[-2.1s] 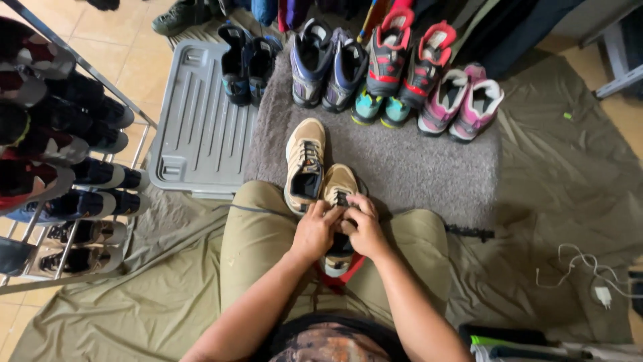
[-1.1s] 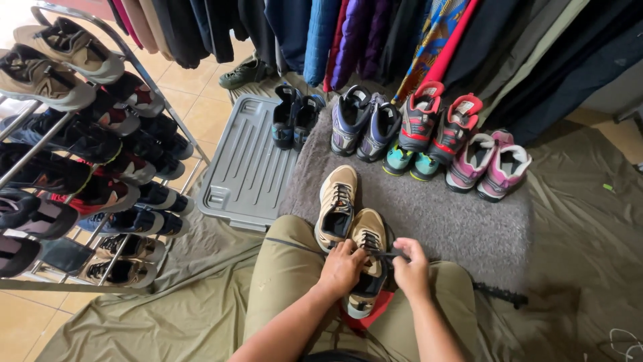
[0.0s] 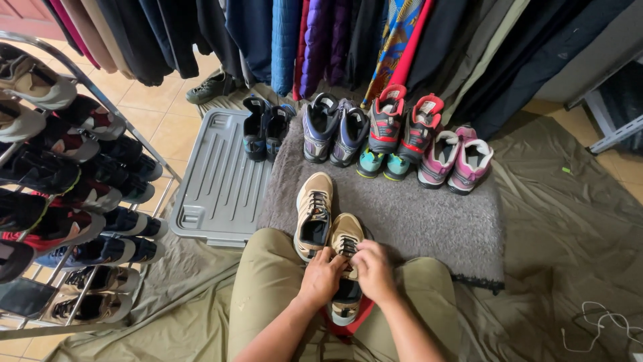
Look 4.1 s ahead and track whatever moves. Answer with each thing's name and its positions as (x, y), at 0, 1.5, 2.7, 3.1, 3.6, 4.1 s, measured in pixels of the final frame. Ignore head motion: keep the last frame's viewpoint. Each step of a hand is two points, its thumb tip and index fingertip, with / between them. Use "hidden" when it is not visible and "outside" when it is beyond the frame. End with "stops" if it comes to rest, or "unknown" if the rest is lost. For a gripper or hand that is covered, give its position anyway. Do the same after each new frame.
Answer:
black shoelace: (349, 246) (364, 250) (366, 236) (362, 239) (358, 240) (359, 252)
left hand: (342, 267)/(343, 260) (249, 325)/(252, 335) (349, 274)/(347, 257) (343, 267)/(344, 256) (345, 257)/(344, 255) (343, 268)/(344, 261)
right hand: (355, 260)/(355, 260) (357, 261)/(358, 252) (353, 250)/(351, 249) (365, 241)/(370, 233) (356, 251)/(351, 252) (368, 246)/(369, 229)

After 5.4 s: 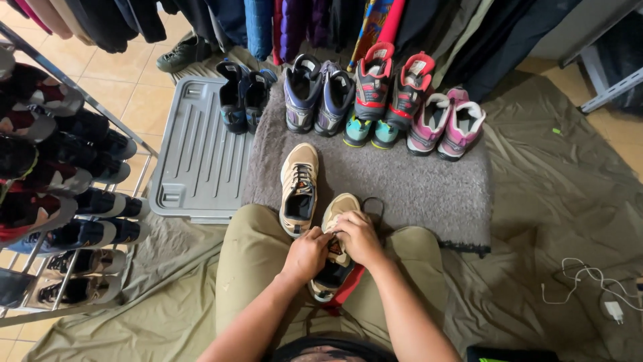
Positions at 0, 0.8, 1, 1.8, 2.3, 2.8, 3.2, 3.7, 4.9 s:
beige sneaker: (336, 248) (334, 247) (333, 249) (335, 240) (341, 239) (341, 220) (329, 212) (338, 220) (340, 248)
black shoelace: (370, 211) (375, 205) (373, 207) (371, 222) (382, 205) (397, 208) (383, 207) (367, 213) (383, 224)
left hand: (325, 247)/(331, 237) (329, 248)/(322, 230) (331, 248)/(322, 229) (318, 245)/(317, 232) (326, 246)/(326, 232) (326, 241)/(325, 221) (316, 235)/(314, 215) (330, 243)/(329, 222) (328, 250)/(337, 227)
right hand: (334, 234)/(333, 232) (338, 239)/(338, 234) (338, 237)/(338, 237) (374, 220)/(383, 200) (399, 184)/(411, 177) (438, 195)/(456, 194) (474, 243)/(473, 223) (349, 233)/(358, 225) (344, 229)/(335, 214)

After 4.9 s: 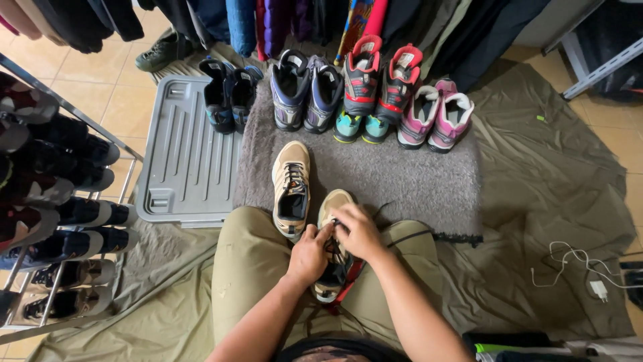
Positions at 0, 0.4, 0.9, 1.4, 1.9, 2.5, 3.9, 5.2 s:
black shoelace: (377, 221) (349, 219) (370, 218) (352, 224) (360, 225) (347, 221) (344, 228) (349, 225)
right hand: (338, 227)/(328, 213) (352, 214)/(348, 214) (337, 226)/(336, 224) (360, 211)/(358, 193) (382, 200)/(381, 206) (353, 212)/(349, 212) (354, 213)/(355, 215) (355, 217)/(358, 219)

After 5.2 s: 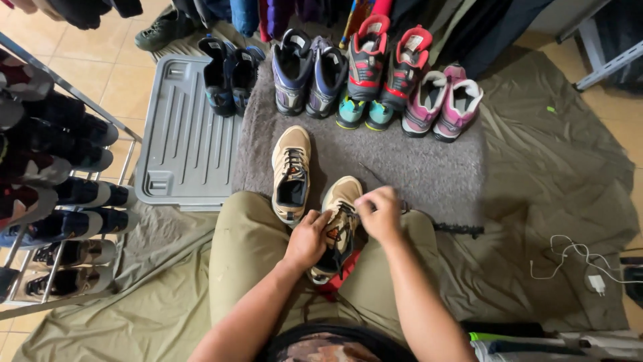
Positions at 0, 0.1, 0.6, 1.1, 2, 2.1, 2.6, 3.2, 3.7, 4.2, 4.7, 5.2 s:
beige sneaker: (338, 229) (339, 228) (338, 231) (340, 224) (350, 217) (350, 217) (336, 204) (333, 197) (338, 217) (340, 215) (340, 217) (345, 218)
black shoelace: (352, 209) (363, 208) (379, 197) (366, 195) (414, 195) (411, 198) (382, 187) (340, 242) (349, 244) (353, 212) (351, 244) (359, 212)
left hand: (325, 230)/(332, 212) (326, 228)/(333, 211) (331, 235)/(327, 220) (331, 226)/(328, 211) (328, 232)/(332, 207) (327, 231)/(331, 208) (324, 224)/(317, 199) (328, 224)/(313, 194) (335, 226)/(334, 200) (337, 234)/(335, 200) (337, 233)/(335, 202) (335, 235)/(335, 208)
right hand: (358, 201)/(361, 204) (343, 218)/(351, 211) (353, 206)/(358, 206) (354, 203)/(358, 188) (478, 165)/(473, 175) (477, 169)/(451, 176) (398, 233)/(397, 205) (335, 291)/(335, 291) (346, 202)/(345, 199) (367, 194)/(368, 190) (353, 202)/(348, 198) (368, 195)/(364, 179)

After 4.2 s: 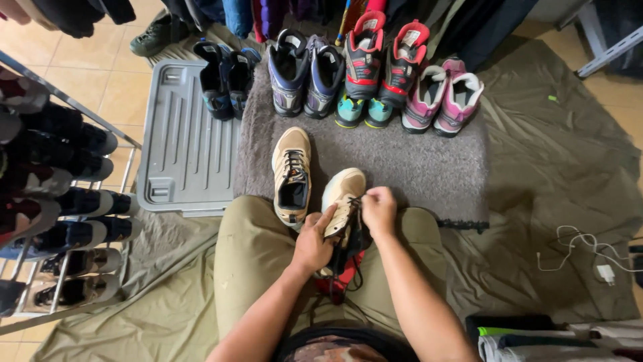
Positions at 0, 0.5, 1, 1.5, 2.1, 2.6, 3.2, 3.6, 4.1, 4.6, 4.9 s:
beige sneaker: (341, 220) (341, 222) (345, 223) (344, 222) (344, 225) (343, 223) (351, 225) (346, 221) (352, 227) (338, 214) (343, 214)
black shoelace: (354, 216) (352, 249) (360, 217) (369, 203) (356, 215) (355, 215) (376, 200) (373, 205) (387, 208) (375, 187) (371, 184)
left hand: (338, 239)/(336, 205) (337, 238)/(336, 207) (336, 240)/(335, 213) (333, 235)/(332, 215) (332, 239)/(333, 217) (333, 239)/(332, 216) (334, 241)/(337, 217) (332, 238)/(333, 216) (337, 244)/(339, 219) (330, 234)/(325, 210) (335, 237)/(331, 213)
right hand: (368, 198)/(369, 194) (353, 207)/(348, 203) (369, 200)/(365, 184) (395, 195)/(392, 190) (368, 199)/(365, 200) (357, 207)/(350, 202) (388, 197)/(387, 184) (360, 203)/(355, 199) (422, 182)/(422, 179) (349, 211)/(355, 204) (357, 206)/(362, 203)

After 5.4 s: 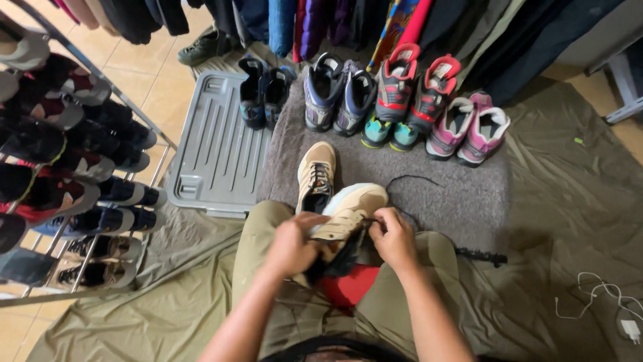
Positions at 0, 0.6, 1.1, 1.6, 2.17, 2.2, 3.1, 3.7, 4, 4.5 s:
beige sneaker: (342, 229) (285, 255) (287, 254) (286, 250) (285, 248) (286, 248) (290, 247) stops
black shoelace: (387, 206) (331, 240) (330, 242) (332, 236) (340, 234) (345, 234) (332, 234) (369, 228) (369, 217) (371, 213)
left hand: (319, 244)/(331, 221) (269, 249)/(278, 237) (272, 247)/(280, 234) (270, 244)/(275, 233) (270, 245)/(277, 232) (270, 245)/(276, 232) (273, 245)/(281, 233) (273, 245)/(281, 231) (279, 246)/(287, 233) (282, 249)/(289, 233)
right hand: (374, 223)/(374, 216) (339, 245)/(343, 215) (329, 265)/(326, 259) (369, 247)/(365, 238) (355, 234)/(354, 238) (364, 232)/(363, 236) (324, 245)/(322, 238) (404, 225)/(406, 223) (336, 240)/(332, 227) (326, 249)/(317, 249)

